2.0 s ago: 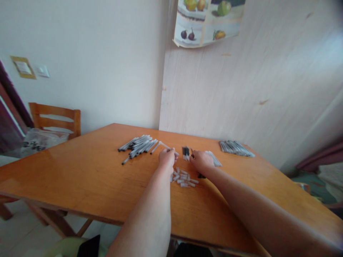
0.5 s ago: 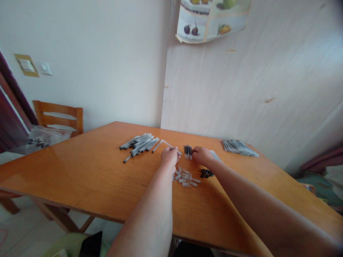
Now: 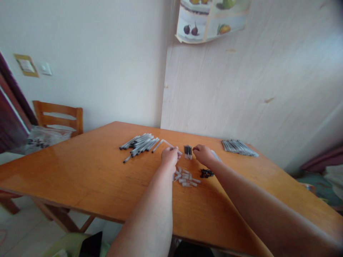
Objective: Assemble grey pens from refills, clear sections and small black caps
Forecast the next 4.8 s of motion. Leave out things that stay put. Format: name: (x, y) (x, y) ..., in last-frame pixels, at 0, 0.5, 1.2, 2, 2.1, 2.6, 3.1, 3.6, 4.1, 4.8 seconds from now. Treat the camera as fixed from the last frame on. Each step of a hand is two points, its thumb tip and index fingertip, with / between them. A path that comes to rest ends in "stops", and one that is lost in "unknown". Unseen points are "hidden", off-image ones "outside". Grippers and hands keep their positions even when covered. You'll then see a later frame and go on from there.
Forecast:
translucent grey pen barrel: (171, 146) (175, 144) (220, 148) (219, 157) stops
left hand: (178, 148)/(179, 151) (182, 148)/(182, 151) (180, 147)/(179, 150) (176, 148)/(175, 150) (176, 148)/(175, 150) (175, 148)/(174, 150) (161, 146)/(161, 147) (158, 150)/(154, 146) (158, 151)/(153, 147) (158, 152)/(156, 150)
right hand: (195, 151)/(192, 153) (183, 151)/(183, 155) (224, 155)/(225, 159) (225, 161)/(224, 165) (225, 161)/(224, 165) (225, 160)/(225, 165) (226, 159)/(225, 163) (228, 157)/(225, 161) stops

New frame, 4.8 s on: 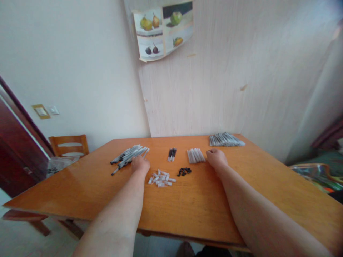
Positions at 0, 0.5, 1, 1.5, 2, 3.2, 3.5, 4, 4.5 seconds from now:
grey pen: (144, 155) (147, 154) (169, 148) (169, 154) (165, 151) (150, 148) (151, 149) stops
clear pen cap: hidden (152, 147) (180, 144) (179, 157) (175, 159) (172, 164) (173, 170) (172, 173) hidden
small black end cap: hidden hidden hidden hidden (154, 143) (138, 143) (139, 144) (140, 144) hidden
left hand: (146, 161)/(144, 160) (144, 160)/(144, 160) (163, 153)/(162, 152) (160, 150)/(159, 149) (165, 150)/(169, 150) (150, 143)/(150, 149) (151, 144)/(151, 149) (153, 145)/(154, 148) (145, 141)/(154, 145)
right hand: (208, 153)/(207, 157) (208, 151)/(206, 155) (191, 150)/(190, 144) (180, 161)/(183, 165) (174, 159)/(174, 164) (174, 165)/(177, 172) (173, 170)/(174, 171) (171, 171)/(172, 171) (173, 167)/(171, 165)

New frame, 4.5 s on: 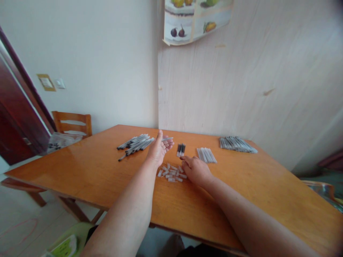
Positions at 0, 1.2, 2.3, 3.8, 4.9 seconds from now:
grey pen: (166, 140) (174, 142) (177, 144) stops
small black end cap: hidden (175, 154) (185, 155) stops
left hand: (159, 131)/(167, 137) (176, 145)/(176, 140) (182, 145)/(180, 145) (183, 146)/(181, 147) (182, 147)/(180, 149)
right hand: (184, 162)/(181, 160) (182, 157)/(180, 161) (185, 156)/(185, 161) stops

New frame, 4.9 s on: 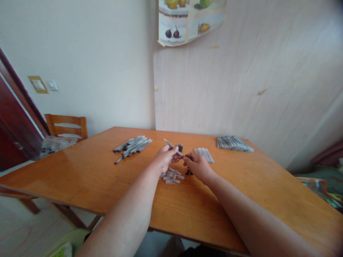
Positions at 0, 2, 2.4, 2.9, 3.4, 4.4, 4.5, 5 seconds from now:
grey pen: (173, 147) (170, 148) (173, 149) (161, 147) (160, 146) (163, 144) stops
small black end cap: (183, 157) (192, 162) hidden hidden hidden hidden hidden hidden
black ink refill: hidden hidden hidden (177, 154) (187, 151) (183, 152) stops
left hand: (179, 148)/(177, 150) (175, 148)/(174, 150) (179, 149)/(178, 151) (165, 144)/(163, 147) (166, 147)/(164, 149) (167, 147)/(167, 150) stops
right hand: (184, 158)/(184, 161) (194, 161)/(193, 165) (185, 159)/(184, 162) (190, 161)/(191, 165) (196, 157)/(198, 162) (184, 152)/(187, 156) (183, 153)/(187, 156) (181, 152)/(185, 156)

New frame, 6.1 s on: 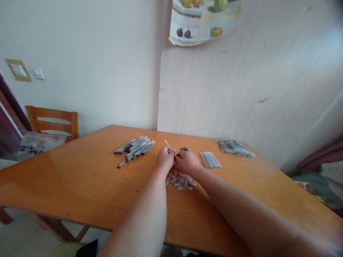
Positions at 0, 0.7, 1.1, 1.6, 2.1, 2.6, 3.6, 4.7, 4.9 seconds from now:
grey pen: (169, 147) (219, 151) (217, 156) (216, 157) stops
left hand: (174, 149)/(172, 151) (173, 149)/(172, 150) (174, 150)/(172, 151) (174, 149)/(173, 151) (174, 150)/(173, 151) (171, 149)/(171, 150) (153, 153)/(145, 150) (152, 155)/(144, 149) (154, 157)/(145, 150)
right hand: (175, 156)/(178, 161) (221, 159)/(223, 164) (221, 163)/(222, 166) (219, 163)/(220, 165) (219, 161)/(220, 165) (218, 157)/(220, 164) (218, 156)/(218, 162) (215, 154)/(215, 159) (215, 154)/(214, 159)

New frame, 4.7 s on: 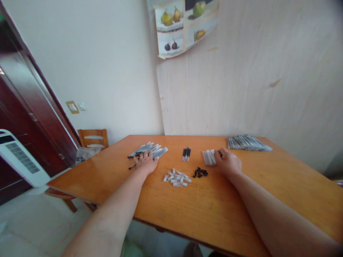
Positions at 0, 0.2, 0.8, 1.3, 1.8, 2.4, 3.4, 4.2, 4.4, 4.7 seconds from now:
grey pen: (160, 154) (160, 154) (160, 157) (161, 158) (181, 160) (173, 162) (168, 163) (159, 162) stops
clear pen cap: hidden hidden (167, 151) (170, 152) (195, 154) (184, 168) (181, 168) (184, 170) (185, 167) (184, 172)
left hand: (158, 157)/(152, 152) (159, 159)/(153, 153) (157, 162)/(155, 162) (155, 163)/(156, 164) (173, 165)/(171, 163) (174, 165)/(176, 162) (171, 160)/(171, 162) (161, 157)/(161, 161) stops
right hand: (215, 151)/(217, 157) (215, 152)/(217, 156) (214, 151)/(216, 156) (214, 150)/(215, 155) (199, 159)/(196, 147) (184, 170)/(186, 178) (181, 170)/(183, 176) (183, 171)/(185, 174) (185, 170)/(187, 173) (185, 173)/(184, 174)

